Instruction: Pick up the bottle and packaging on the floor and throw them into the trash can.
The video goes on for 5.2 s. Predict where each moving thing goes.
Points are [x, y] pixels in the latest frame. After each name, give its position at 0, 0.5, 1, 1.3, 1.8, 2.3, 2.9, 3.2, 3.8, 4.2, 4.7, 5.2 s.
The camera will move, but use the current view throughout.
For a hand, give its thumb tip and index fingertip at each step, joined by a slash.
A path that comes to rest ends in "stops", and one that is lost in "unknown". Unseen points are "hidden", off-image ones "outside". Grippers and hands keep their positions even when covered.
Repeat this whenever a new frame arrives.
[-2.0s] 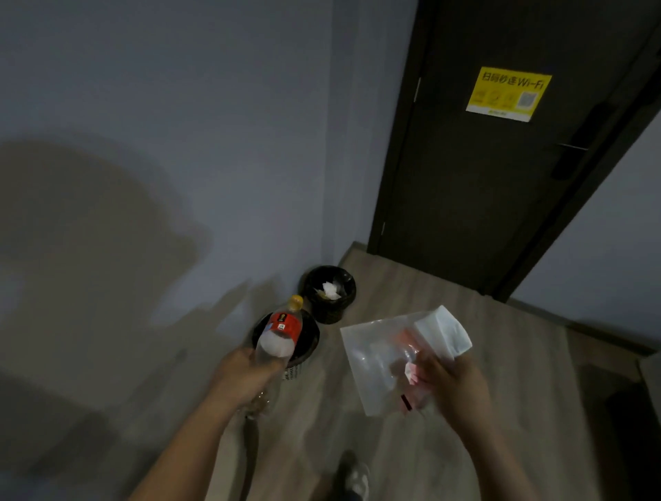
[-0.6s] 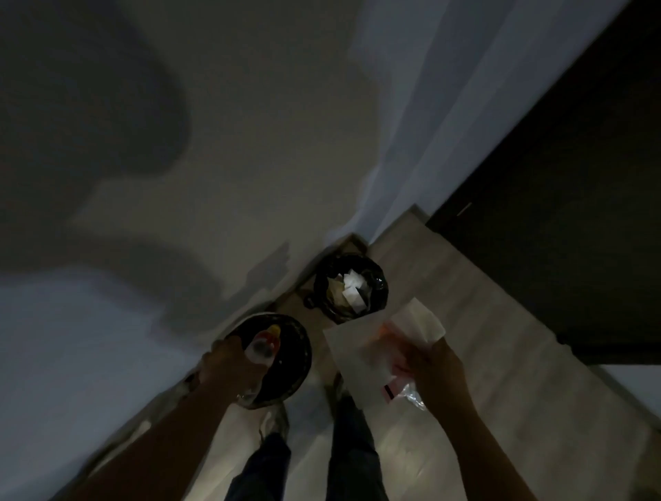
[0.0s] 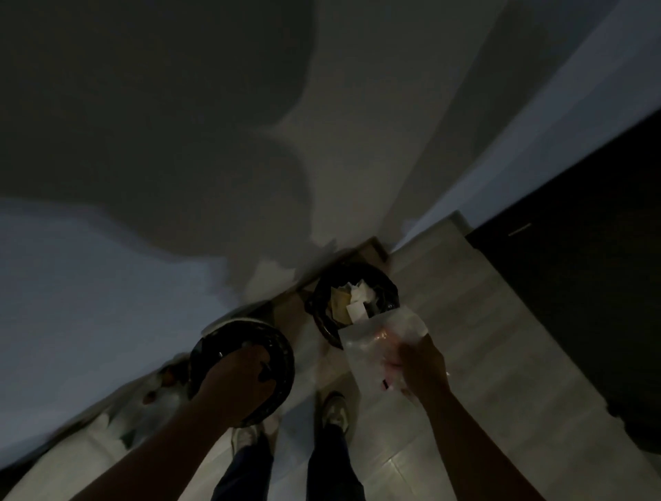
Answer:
translucent plastic bag with pink wrappers: [382, 349] [373, 304] [359, 307] [357, 306] [337, 329] [337, 329] hidden hidden hidden hidden hidden hidden
left hand: [273, 372]/[269, 352] [293, 335]/[294, 325] [289, 328]/[289, 320] [281, 329]/[283, 325] [243, 355]/[243, 336] [165, 434]/[167, 385] unknown
right hand: [397, 344]/[395, 348] [384, 308]/[392, 306] [363, 301]/[369, 294] [357, 342]/[364, 329] [344, 355]/[345, 325] [293, 406]/[289, 351] unknown

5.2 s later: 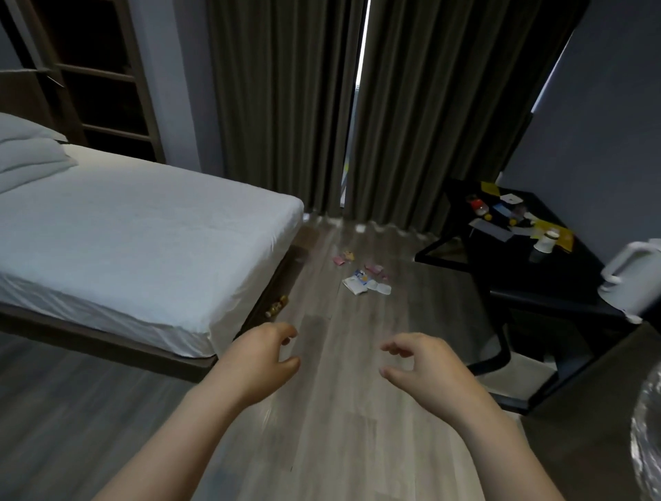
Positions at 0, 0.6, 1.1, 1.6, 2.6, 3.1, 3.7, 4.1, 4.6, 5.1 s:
left hand: [305, 352]/[301, 331] [335, 250]/[331, 243] [315, 227]/[312, 224] [303, 209]/[300, 209] [313, 197]/[309, 198] [312, 212]/[308, 214] [308, 256]/[303, 256] [297, 288]/[294, 287] [291, 297]/[285, 292] [286, 303]/[280, 299]
right hand: [380, 368]/[376, 345] [383, 252]/[380, 246] [354, 228]/[351, 224] [339, 211]/[337, 209] [339, 193]/[337, 193] [332, 204]/[331, 205] [318, 246]/[315, 245] [308, 282]/[304, 281] [309, 290]/[304, 289] [313, 293]/[308, 292]

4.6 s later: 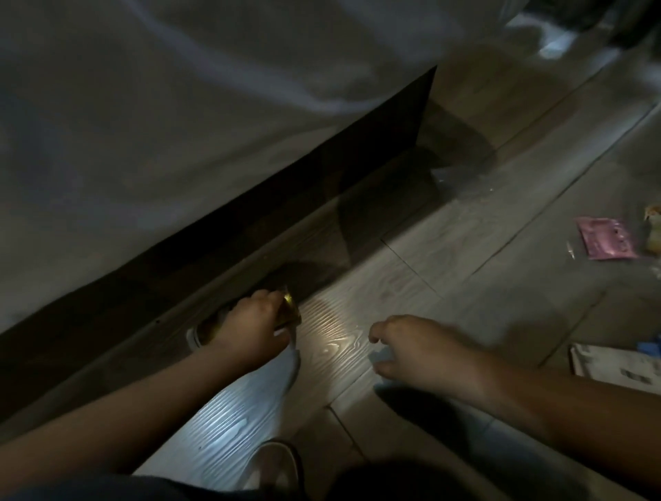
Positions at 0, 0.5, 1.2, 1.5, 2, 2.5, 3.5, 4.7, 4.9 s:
gold drink bottle with white cap: [240, 318] [235, 315] [396, 308] [520, 333] [530, 352] [521, 349] [497, 333] [488, 312] [499, 307]
white mailer bag with blue snack wrapper: [620, 368] [620, 368] [620, 368] [620, 368] [620, 368] [624, 412] [586, 383] [634, 373] [651, 389]
left hand: [291, 328]/[288, 293] [283, 328]/[280, 297] [459, 325]/[448, 289] [601, 354]/[571, 315] [613, 372]/[585, 333] [600, 361]/[568, 322] [571, 343]/[542, 311] [559, 312]/[535, 284] [568, 303]/[547, 278]
right hand: [370, 354]/[362, 324] [388, 365]/[379, 337] [507, 375]/[503, 354] [614, 418]/[616, 393] [656, 441]/outside [614, 401]/outside [575, 385]/[651, 342] [638, 359]/outside outside

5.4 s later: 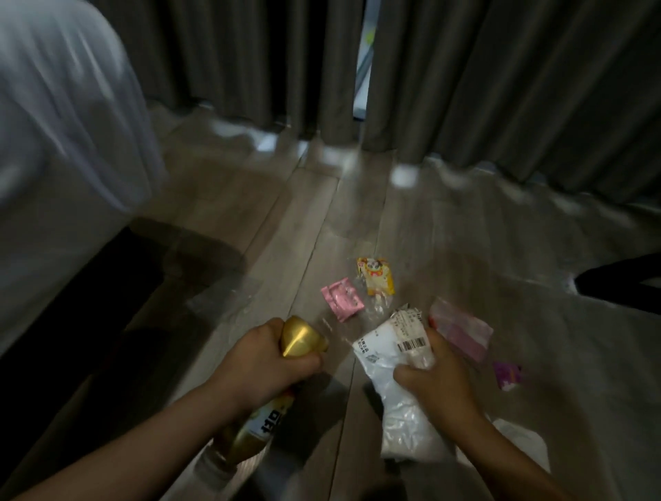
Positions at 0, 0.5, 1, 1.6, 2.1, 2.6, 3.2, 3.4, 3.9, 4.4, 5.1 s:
gold drink bottle with white cap: [265, 403] [93, 37] hidden hidden hidden hidden hidden hidden hidden hidden hidden
right hand: [396, 372]/[401, 332] outside unknown

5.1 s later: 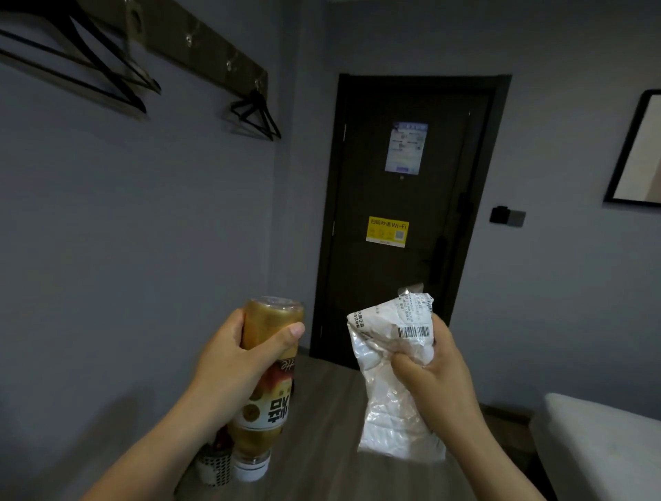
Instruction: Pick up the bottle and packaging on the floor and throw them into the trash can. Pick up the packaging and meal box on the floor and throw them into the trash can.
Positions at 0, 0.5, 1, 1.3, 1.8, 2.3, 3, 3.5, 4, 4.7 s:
gold drink bottle with white cap: [263, 384] [288, 323] [282, 313] [257, 323] [224, 368] [221, 405] [218, 434] stops
white mailer bag with blue snack wrapper: [395, 374] [369, 299] [349, 282] [319, 281] [287, 295] [281, 316] [277, 358] [270, 372] [269, 342] hidden
left hand: [298, 328]/[283, 316] [322, 271]/[311, 271] [313, 264]/[303, 263] [280, 280]/[268, 276] [243, 313]/[231, 312] [241, 334]/[229, 338] [253, 354]/[250, 356] [247, 366]/[244, 368] [251, 344]/[247, 348] [248, 331]/[235, 334]
right hand: [396, 356]/[396, 319] [370, 292]/[373, 270] [348, 277]/[350, 262] [317, 276]/[319, 262] [287, 293]/[286, 282] [280, 314]/[278, 307] [272, 355]/[274, 351] [272, 368]/[273, 361] [272, 340]/[268, 341] [250, 322]/[241, 322]

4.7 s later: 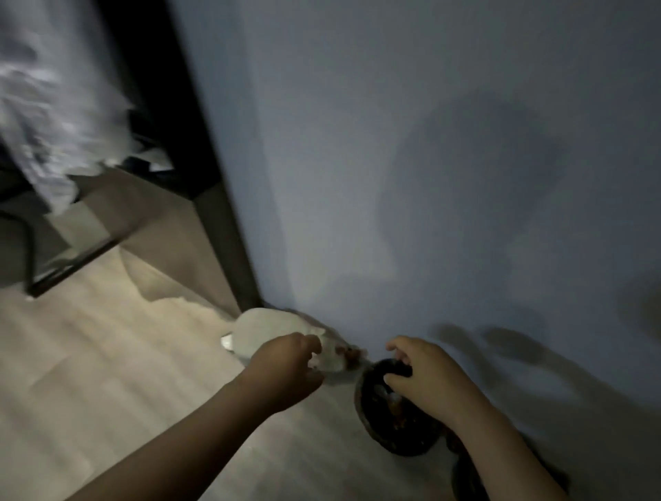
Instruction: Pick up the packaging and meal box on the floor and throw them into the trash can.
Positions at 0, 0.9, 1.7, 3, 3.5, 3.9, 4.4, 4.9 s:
left hand: [329, 367]/[328, 340] outside outside outside outside outside outside outside
right hand: [383, 372]/[382, 349] outside outside outside outside outside outside outside

